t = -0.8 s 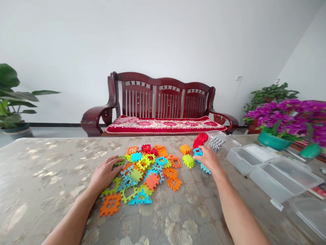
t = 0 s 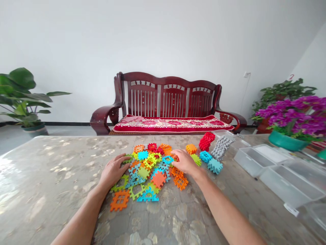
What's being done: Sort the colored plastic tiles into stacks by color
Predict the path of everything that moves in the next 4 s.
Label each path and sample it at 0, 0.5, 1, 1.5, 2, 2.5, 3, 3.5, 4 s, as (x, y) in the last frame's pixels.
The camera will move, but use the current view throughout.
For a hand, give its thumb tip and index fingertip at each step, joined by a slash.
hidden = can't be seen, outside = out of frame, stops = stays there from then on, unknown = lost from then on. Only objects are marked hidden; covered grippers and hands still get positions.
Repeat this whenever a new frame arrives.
blue tile with round hole: (168, 160) (168, 159) (204, 153) (205, 154) (206, 156) (206, 156) (206, 156) hidden hidden
solid blue square tile: hidden hidden hidden hidden (157, 176) (155, 182) (167, 169) (206, 151) (207, 155)
solid coral square tile: (159, 179) (159, 179) (159, 179) (159, 179) (154, 188) (152, 193) stops
right hand: (176, 162)/(170, 153) (170, 165)/(164, 155) (204, 155)/(206, 151) (191, 155)/(188, 150) (162, 180)/(155, 171) (161, 187)/(150, 178) (170, 174)/(167, 162) (204, 152)/(209, 150) (184, 161)/(183, 156)

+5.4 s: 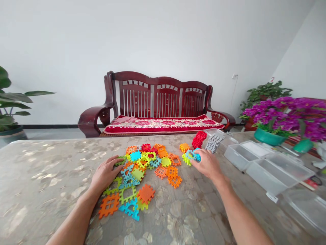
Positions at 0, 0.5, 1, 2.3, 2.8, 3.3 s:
light blue square frame tile: (193, 156) (208, 160) (207, 162) hidden hidden hidden
light blue cutout tile: (155, 162) (155, 162) (155, 162) (208, 159) (209, 162) (209, 162)
left hand: (122, 164)/(124, 160) (122, 164)/(123, 160) (122, 164)/(124, 160) (122, 164)/(123, 159) (119, 160)/(121, 154) (138, 213)/(134, 174)
right hand: (193, 160)/(194, 153) (211, 162)/(213, 158) (180, 164)/(178, 158) (210, 161)/(211, 150) (174, 176)/(171, 162) (168, 179)/(169, 165)

